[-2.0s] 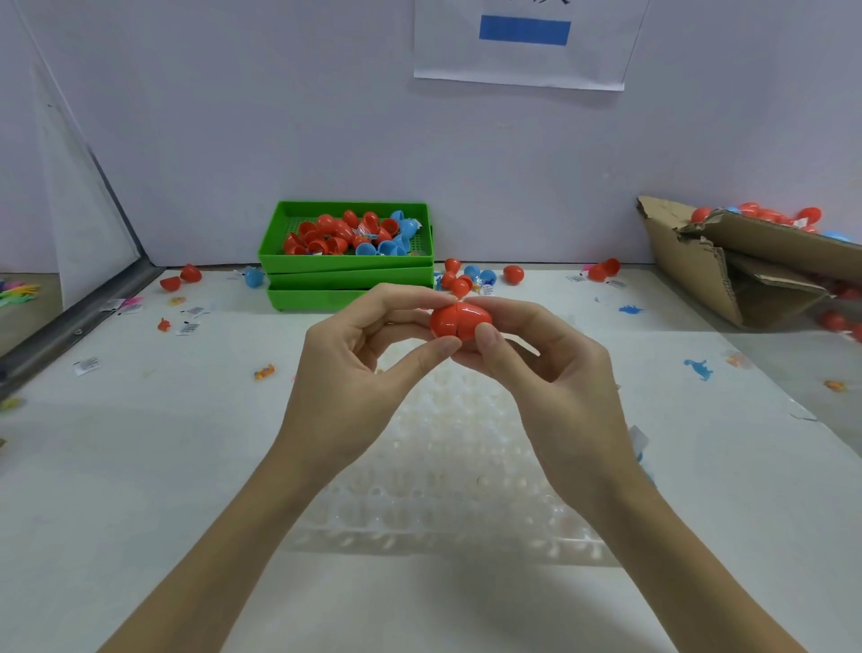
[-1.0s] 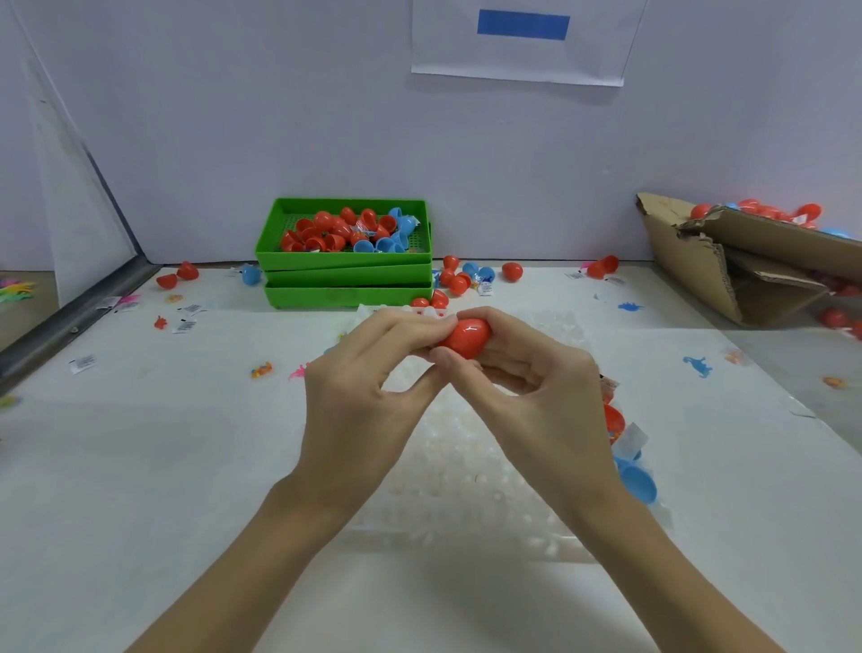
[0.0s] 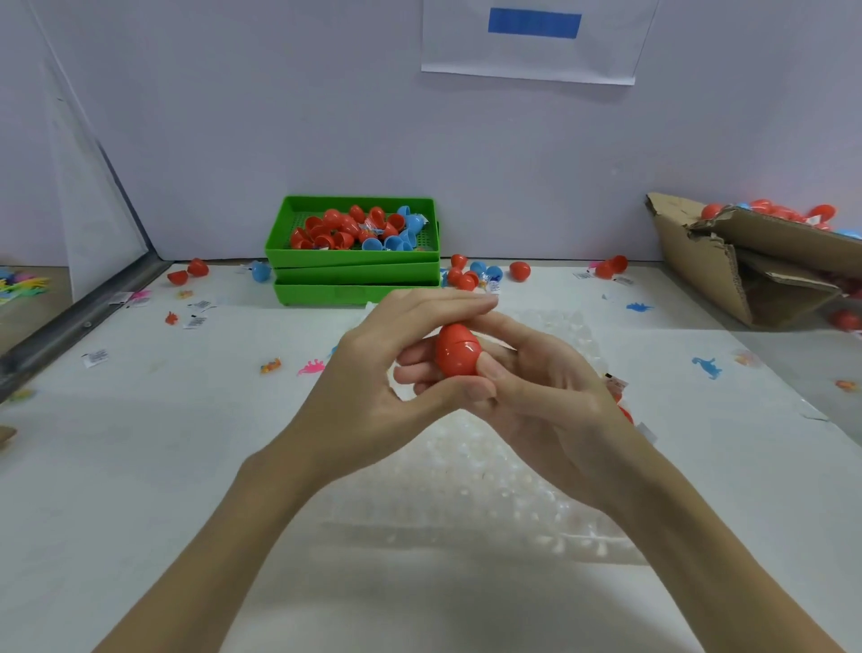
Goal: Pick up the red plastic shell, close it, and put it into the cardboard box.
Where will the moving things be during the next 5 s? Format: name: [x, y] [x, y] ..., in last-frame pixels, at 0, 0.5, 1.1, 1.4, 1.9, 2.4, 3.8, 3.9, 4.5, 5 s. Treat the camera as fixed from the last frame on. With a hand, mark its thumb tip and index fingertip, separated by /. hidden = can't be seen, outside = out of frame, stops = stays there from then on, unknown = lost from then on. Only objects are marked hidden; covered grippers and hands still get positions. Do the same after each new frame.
red plastic egg shell: [458, 350] [477, 356] [463, 340] [476, 351] [470, 342] [483, 322] hidden hidden [483, 335] [455, 345]
left hand: [485, 372]/[484, 306] [515, 374]/[496, 334] [495, 343]/[493, 314] [469, 332]/[474, 327] [448, 323]/[482, 329] [459, 323]/[486, 306] unknown
right hand: [473, 360]/[430, 323] [488, 337]/[430, 332] [489, 325]/[438, 326] [451, 366]/[474, 316] [449, 361]/[460, 305] [476, 336]/[462, 296] unknown

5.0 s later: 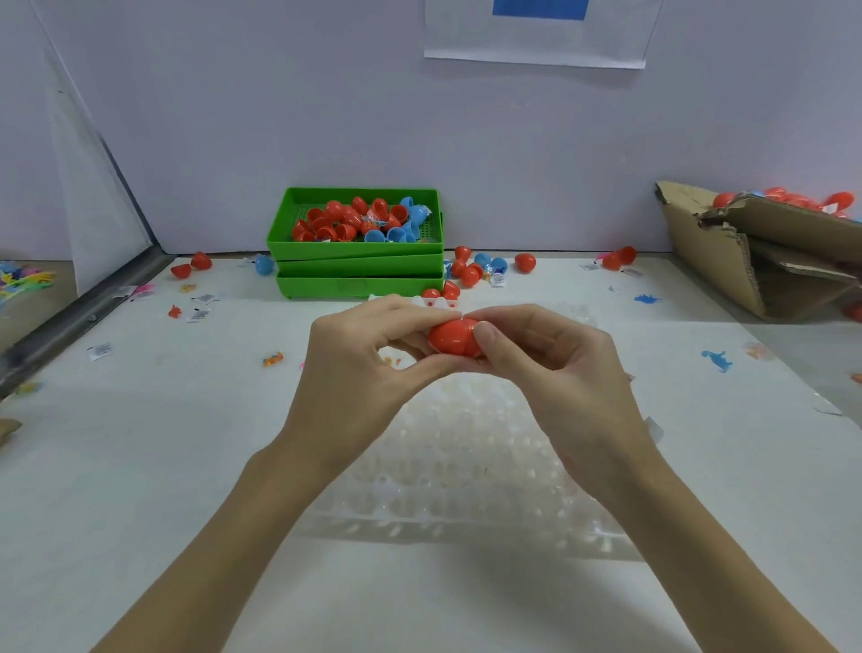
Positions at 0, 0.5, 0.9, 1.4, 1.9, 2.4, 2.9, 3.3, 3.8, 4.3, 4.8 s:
red plastic egg shell: [457, 338] [455, 339] [455, 326] [460, 322] [460, 322] [461, 315] [470, 319] [460, 322] [462, 322] [473, 333] [470, 322]
left hand: [468, 355]/[458, 310] [468, 359]/[455, 306] [483, 347]/[451, 274] [474, 346]/[455, 274] [469, 345]/[457, 278] [464, 332]/[461, 282] [473, 334]/[471, 278] [477, 341]/[474, 280] [475, 342]/[468, 287] [464, 330]/[477, 300] [442, 304]/[475, 309]
right hand: [484, 332]/[471, 318] [474, 336]/[467, 318] [481, 328]/[468, 315] [481, 320]/[457, 313] [483, 325]/[468, 317] [481, 320]/[445, 311] [495, 315]/[443, 316] [481, 322]/[456, 313] [490, 320]/[447, 319] [454, 355]/[490, 317] [461, 347]/[480, 291]

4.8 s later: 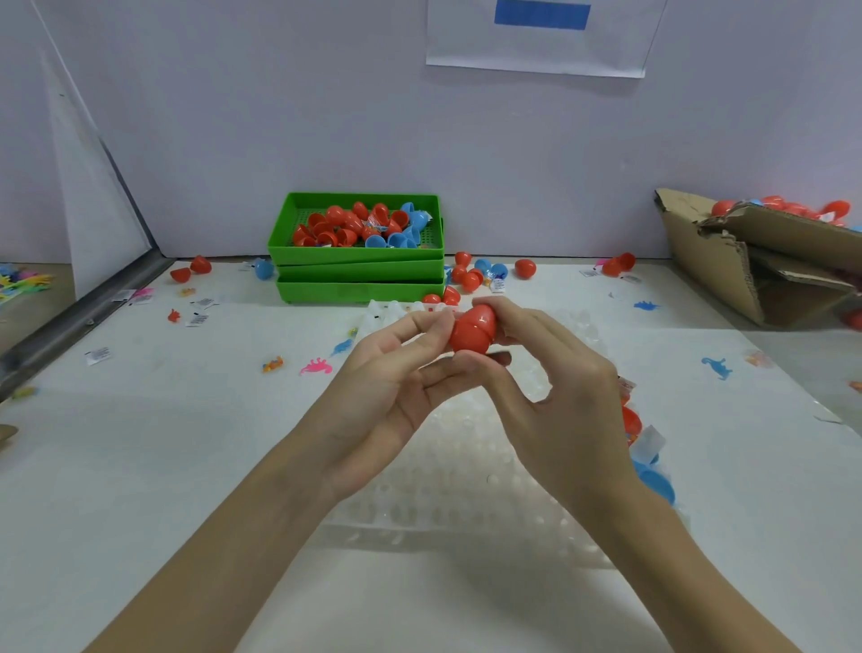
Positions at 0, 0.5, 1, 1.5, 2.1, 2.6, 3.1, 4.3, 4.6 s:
left hand: [445, 312]/[477, 316] [454, 337]/[486, 340] [447, 336]/[481, 340] [457, 323]/[505, 346] [489, 354]/[494, 332] [495, 354]/[489, 333] [486, 353]/[472, 350] [467, 320]/[472, 325] [454, 317]/[480, 340]
right hand: [464, 354]/[483, 298] [493, 335]/[484, 298] [485, 340]/[484, 295] [461, 362]/[484, 302] [464, 365]/[481, 297] [468, 363]/[477, 310] [463, 372]/[467, 316] [452, 375]/[473, 297] [458, 366]/[476, 304]

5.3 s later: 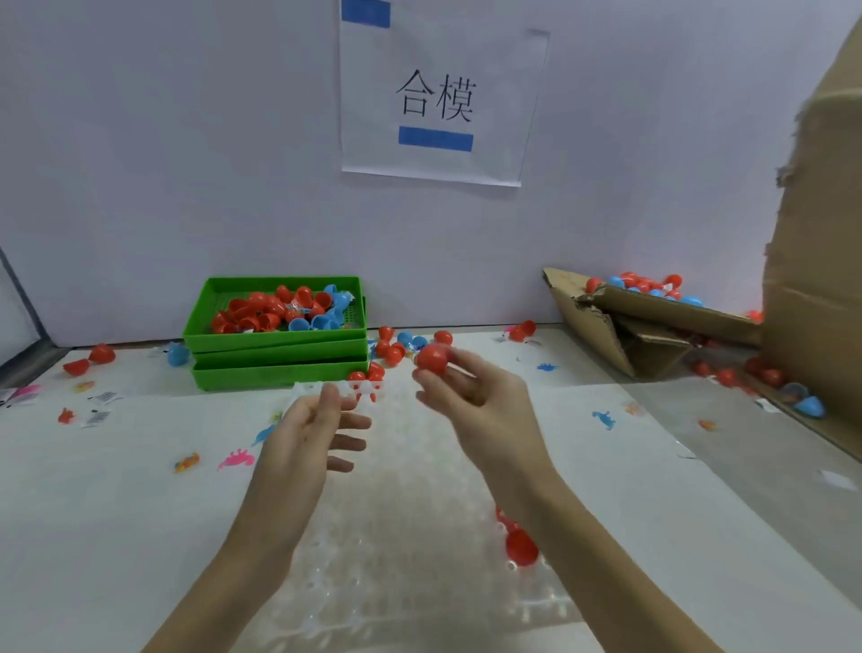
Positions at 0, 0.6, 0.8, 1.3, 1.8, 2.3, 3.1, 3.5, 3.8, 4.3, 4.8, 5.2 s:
red plastic egg shell: [524, 481] [524, 481] [524, 481] [527, 470] [426, 455] [390, 438] [379, 443] [370, 442] [379, 435] [374, 437] [375, 440] [380, 442]
left hand: [328, 388]/[359, 403] [337, 403]/[366, 450] [351, 414]/[375, 459] [367, 430]/[382, 470] [437, 474]/[413, 433] [399, 433]/[387, 409] [381, 426]/[378, 422] [378, 425]/[373, 404] [390, 430]/[387, 396] [388, 435]/[382, 394] [391, 445]/[381, 391] [398, 445]/[389, 391]
right hand: [413, 375]/[422, 345] [522, 343]/[509, 345] [511, 411]/[502, 412] [511, 443]/[512, 439] [431, 418]/[433, 423] [420, 411]/[406, 405] [399, 427]/[394, 410] [394, 429]/[393, 407] [407, 415]/[397, 397] [403, 420]/[406, 394] [408, 421]/[400, 397] [371, 449]/[379, 411]

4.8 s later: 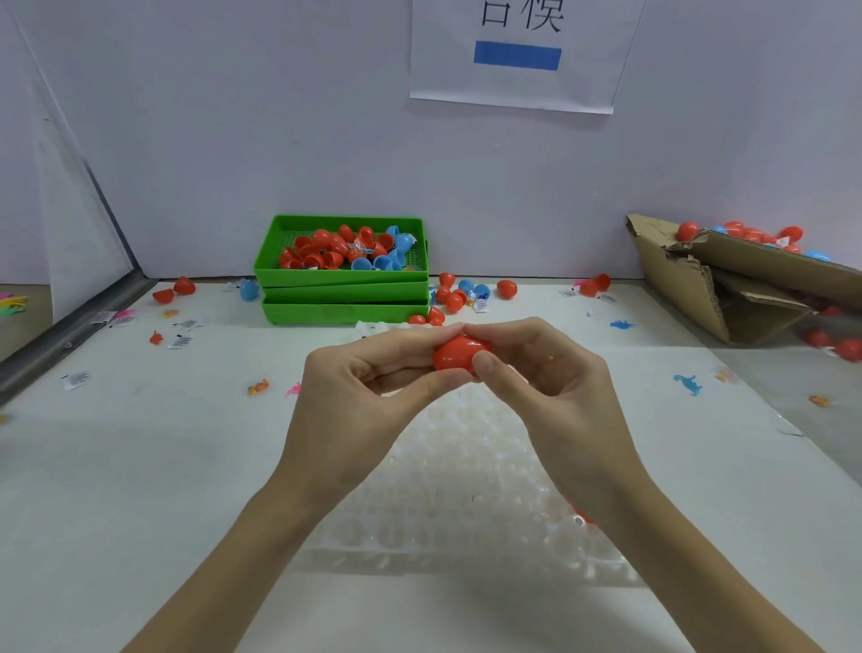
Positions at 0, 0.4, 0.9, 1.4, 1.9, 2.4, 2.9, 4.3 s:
red plastic egg shell: [461, 355] [464, 360] [475, 380] [474, 390] [468, 385] [487, 365] [471, 369] hidden
left hand: [459, 380]/[451, 324] [466, 383]/[458, 325] [470, 401]/[466, 348] [491, 413]/[503, 373] [482, 402]/[501, 371] [457, 361]/[471, 370] [458, 358]/[491, 377] [396, 327]/[427, 372]
right hand: [480, 356]/[471, 331] [438, 383]/[447, 345] [458, 385]/[455, 399] [480, 393]/[432, 389] [475, 388]/[431, 389] [463, 383]/[472, 324] [448, 385]/[457, 338] [604, 279]/[591, 280]

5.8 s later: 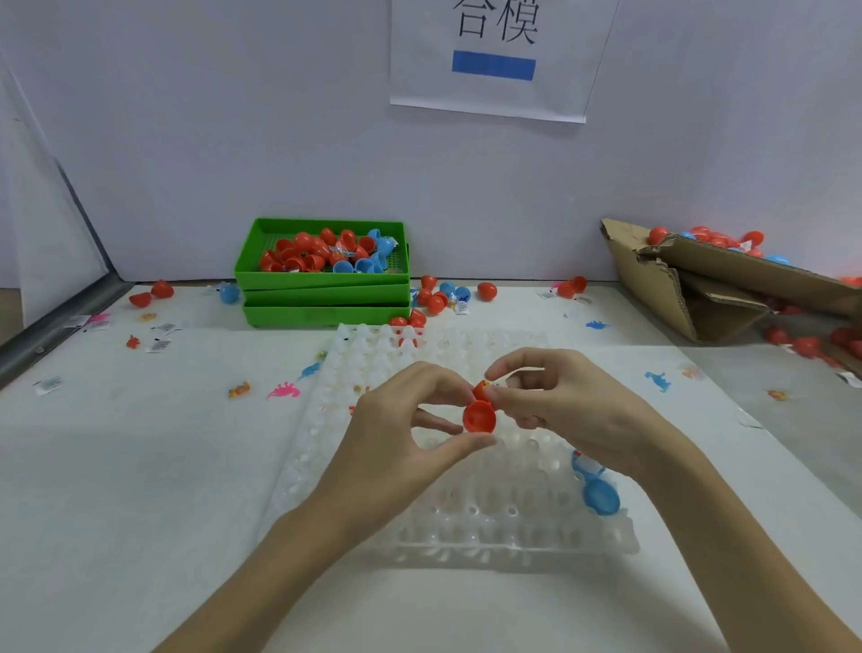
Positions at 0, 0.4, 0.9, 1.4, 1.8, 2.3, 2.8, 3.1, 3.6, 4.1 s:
red plastic egg shell: [481, 407] [473, 396] [472, 393] [449, 369] [446, 371] [438, 366] [427, 366] [423, 368] [425, 373] [434, 376]
left hand: [499, 432]/[482, 399] [490, 421]/[469, 389] [486, 418]/[462, 386] [448, 376]/[436, 362] [444, 372]/[438, 362] [453, 382]/[444, 346] [451, 383]/[430, 337] [444, 387]/[423, 339] [453, 394]/[428, 353] [438, 387]/[416, 360]
right hand: [478, 390]/[480, 384] [500, 383]/[487, 387] [477, 374]/[487, 370] [485, 349]/[464, 352] [455, 366]/[453, 362] [461, 356]/[456, 340] [461, 357]/[444, 341] [463, 361]/[446, 341] [461, 363]/[451, 342] [418, 382]/[422, 370]

